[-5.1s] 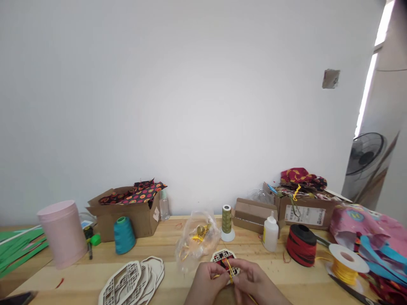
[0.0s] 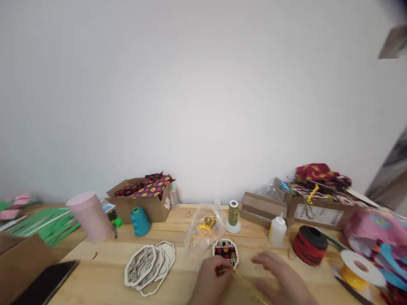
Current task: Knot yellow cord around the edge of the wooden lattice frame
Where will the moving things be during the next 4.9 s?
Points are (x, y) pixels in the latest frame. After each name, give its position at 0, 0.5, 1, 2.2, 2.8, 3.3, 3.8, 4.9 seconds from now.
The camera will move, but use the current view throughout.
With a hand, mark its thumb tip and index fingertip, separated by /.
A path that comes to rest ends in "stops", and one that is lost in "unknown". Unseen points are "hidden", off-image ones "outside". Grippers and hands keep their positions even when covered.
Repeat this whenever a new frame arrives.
yellow cord: (242, 279) (235, 268) (235, 265) (234, 274) (238, 272) (238, 272) (236, 272) (238, 265)
left hand: (231, 271)/(235, 271) (232, 265)/(234, 266) (230, 264)/(231, 268) (233, 278)/(233, 271) (236, 280)/(236, 269) (232, 274)/(234, 267) (233, 275)/(236, 270) (239, 269)/(238, 266)

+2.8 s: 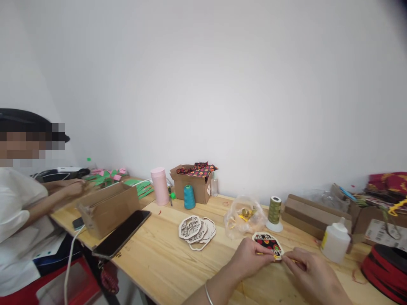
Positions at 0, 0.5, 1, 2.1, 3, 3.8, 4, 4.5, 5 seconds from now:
wooden lattice frame with patterned fabric: (268, 247) (267, 246) (267, 245) (266, 238) (266, 240) stops
left hand: (277, 259)/(277, 254) (272, 256)/(274, 253) (274, 256)/(276, 255) (280, 252)/(279, 252) (277, 250)/(277, 252) (279, 252)/(280, 256) (279, 254)/(280, 252) (279, 254)/(278, 255) (277, 250)/(275, 251)

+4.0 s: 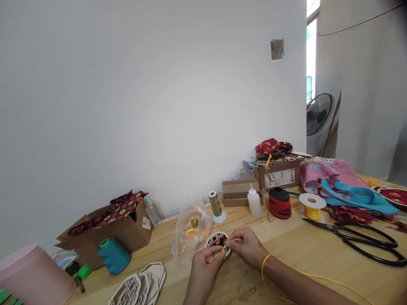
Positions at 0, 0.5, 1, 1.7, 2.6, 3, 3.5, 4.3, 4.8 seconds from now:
left hand: (226, 252)/(227, 248) (226, 252)/(227, 252) (223, 250)/(223, 251) (225, 250)/(225, 256) (226, 251)/(226, 250) (223, 250)/(224, 252) (223, 250)/(225, 250) (226, 253)/(227, 256) unknown
right hand: (225, 242)/(225, 246) (226, 240)/(225, 245) (224, 241)/(223, 244) (227, 241)/(226, 245) (227, 240)/(224, 243) (225, 241)/(222, 243) (228, 240)/(225, 243) (229, 244)/(225, 247) (223, 251)/(223, 252)

